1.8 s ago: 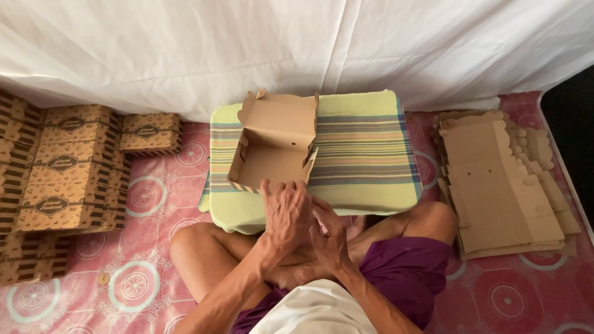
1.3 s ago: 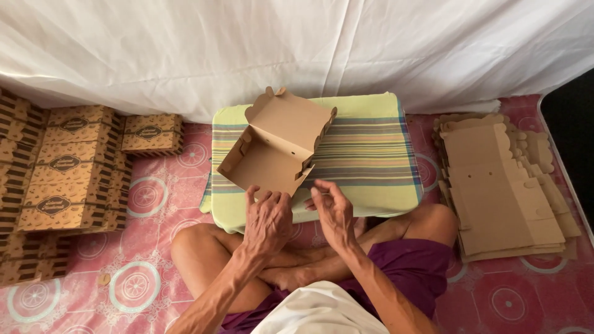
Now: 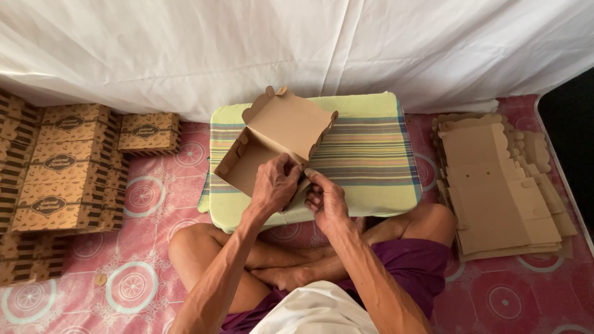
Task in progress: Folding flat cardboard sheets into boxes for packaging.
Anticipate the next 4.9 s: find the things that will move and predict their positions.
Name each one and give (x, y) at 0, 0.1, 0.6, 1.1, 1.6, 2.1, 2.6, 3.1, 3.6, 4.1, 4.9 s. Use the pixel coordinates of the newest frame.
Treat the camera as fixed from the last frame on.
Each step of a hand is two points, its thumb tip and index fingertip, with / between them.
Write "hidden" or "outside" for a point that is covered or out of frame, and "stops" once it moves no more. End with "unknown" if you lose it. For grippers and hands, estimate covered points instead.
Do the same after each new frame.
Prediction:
brown printed cardboard box: (275, 146) (275, 146) (275, 146) (275, 147) (276, 147) (276, 146) (277, 149) (278, 151) (288, 150) stops
left hand: (300, 170)/(297, 174) (300, 170)/(296, 174) (300, 171)/(295, 173) (301, 173)/(298, 176) (300, 166)/(297, 173) (303, 169)/(301, 172) (300, 172)/(296, 183) (291, 194)/(287, 197) (274, 202)/(277, 201) (275, 196)/(270, 203) (274, 198)/(271, 206)
right hand: (309, 173)/(317, 182) (308, 171)/(316, 182) (305, 171)/(312, 180) (304, 170)/(309, 178) (320, 176)/(313, 183) (320, 174)/(310, 184) (314, 175)/(296, 167) (311, 169)/(310, 177) (304, 181)/(306, 187) stops

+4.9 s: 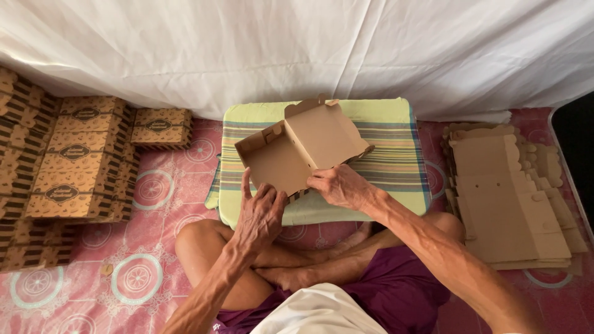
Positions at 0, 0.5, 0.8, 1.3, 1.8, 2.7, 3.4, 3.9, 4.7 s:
brown printed cardboard box: (300, 149) (303, 162) (300, 159) (320, 148) (319, 150) (324, 157) (326, 160) (329, 157) (329, 154)
left hand: (284, 195)/(280, 203) (258, 156)/(254, 154) (247, 125)/(256, 136) (279, 151)/(285, 147) (267, 139)/(254, 107) (263, 144)/(274, 126) (277, 155)/(274, 129) (273, 158)/(268, 151) (278, 155)/(280, 156)
right hand: (316, 183)/(316, 187) (348, 172)/(344, 177) (343, 150)/(364, 125) (350, 131)/(349, 119) (347, 117)/(345, 104) (357, 93)/(346, 82) (356, 102)/(368, 77) (281, 149)/(282, 144) (291, 158)/(292, 155)

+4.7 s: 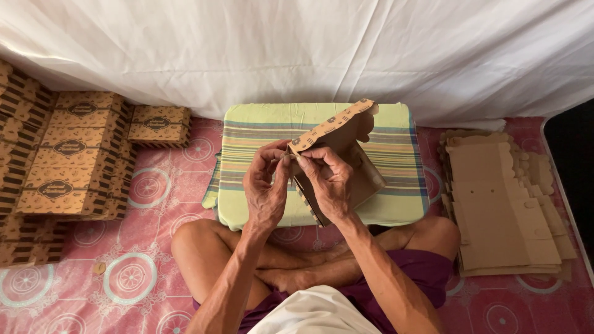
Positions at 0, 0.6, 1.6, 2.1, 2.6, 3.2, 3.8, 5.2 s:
brown printed cardboard box: (338, 158) (336, 158) (337, 158) (336, 159) (335, 158) (336, 158) (337, 156) (314, 169)
left hand: (287, 157)/(288, 158) (287, 158)/(289, 159) (285, 159)/(289, 159) (286, 162)/(290, 157) (292, 161)/(283, 149) (291, 165)/(286, 152) (293, 168)/(290, 152) (282, 150)/(283, 127)
right hand: (299, 159)/(299, 157) (299, 161)/(301, 157) (298, 156)/(297, 152) (298, 157)/(300, 158) (299, 153)/(299, 155) (288, 156)/(295, 158) (291, 156)/(299, 162) (345, 209)/(341, 206)

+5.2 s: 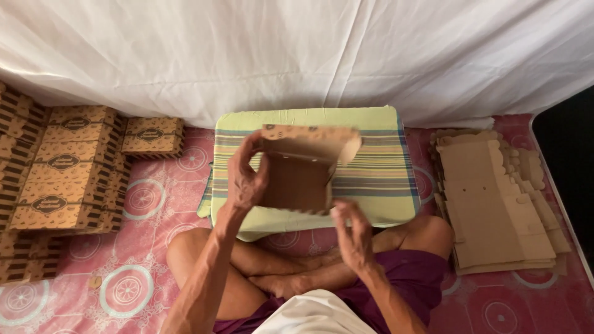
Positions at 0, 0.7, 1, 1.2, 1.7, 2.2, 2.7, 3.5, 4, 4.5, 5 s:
brown printed cardboard box: (302, 169) (295, 162) (290, 162) (289, 162) (286, 162) (284, 162) (285, 162) (285, 163) (286, 163) (287, 165) (301, 168)
left hand: (269, 152)/(270, 129) (260, 140)/(239, 123) (347, 166)/(331, 154) (339, 160)/(331, 157) (328, 159)/(328, 163) (324, 165)/(326, 169) (324, 167)/(322, 171) (326, 172)/(325, 170) (329, 169)/(329, 172) (328, 167)/(321, 168) (265, 156)/(264, 155)
right hand: (336, 208)/(333, 206) (340, 157)/(349, 151) (335, 162)/(340, 154) (329, 165)/(338, 155) (345, 161)/(344, 160) (340, 161)/(341, 161) (335, 165)/(337, 167) (333, 171)/(335, 170) (339, 183)/(339, 165) (332, 181)/(345, 159) (357, 147)/(355, 129)

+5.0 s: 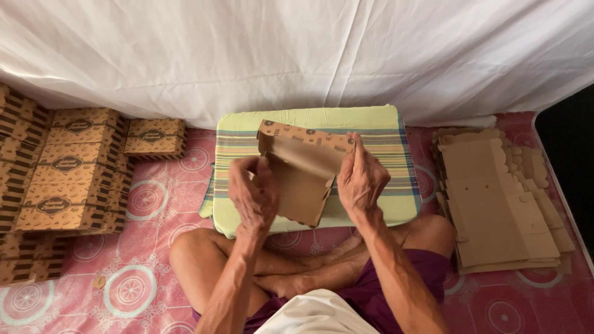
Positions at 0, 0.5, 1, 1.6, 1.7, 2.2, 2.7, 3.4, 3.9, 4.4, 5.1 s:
brown printed cardboard box: (299, 171) (299, 170) (305, 164) (306, 169) (306, 171) (308, 174) (307, 179) (309, 178) stops
left hand: (263, 159)/(261, 158) (253, 139)/(259, 144) (255, 136)/(259, 147) (258, 153)/(256, 127) (260, 158)/(255, 127) (269, 193)/(281, 176) (268, 209)/(279, 186) (271, 211)/(279, 187) (275, 213)/(279, 187) (311, 208)/(315, 185) (277, 182)/(269, 193)
right hand: (354, 149)/(352, 131) (350, 132)/(345, 125) (351, 124)/(346, 119) (353, 137)/(345, 116) (354, 142)/(351, 118) (354, 177)/(340, 168) (352, 196)/(338, 185) (356, 199)/(342, 186) (345, 208)/(340, 189) (320, 205)/(318, 182) (337, 174)/(343, 148)

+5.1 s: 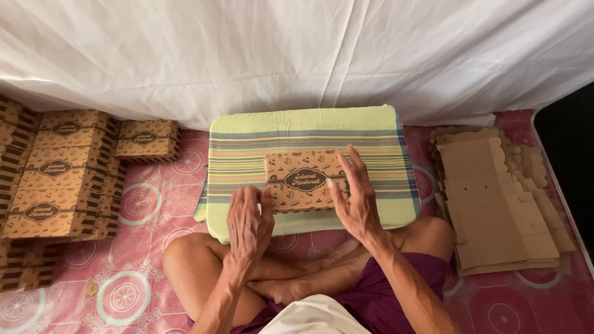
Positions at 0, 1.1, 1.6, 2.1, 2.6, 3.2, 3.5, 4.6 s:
brown printed cardboard box: (305, 181) (303, 181) (306, 181) (305, 180) (304, 180) (305, 179) (306, 179) (200, 212)
left hand: (269, 189)/(261, 201) (268, 197)/(264, 216) (267, 161)/(268, 182) (268, 158)/(267, 176) (279, 184)/(269, 166) (286, 209)/(282, 184) (277, 209)/(281, 184) (181, 243)/(157, 239)
right hand: (332, 180)/(337, 154) (303, 176)/(311, 148) (300, 187)/(310, 150) (341, 204)/(329, 195) (347, 204)/(339, 202) (343, 204)/(343, 204) (343, 204)/(343, 205) (237, 270)/(238, 239)

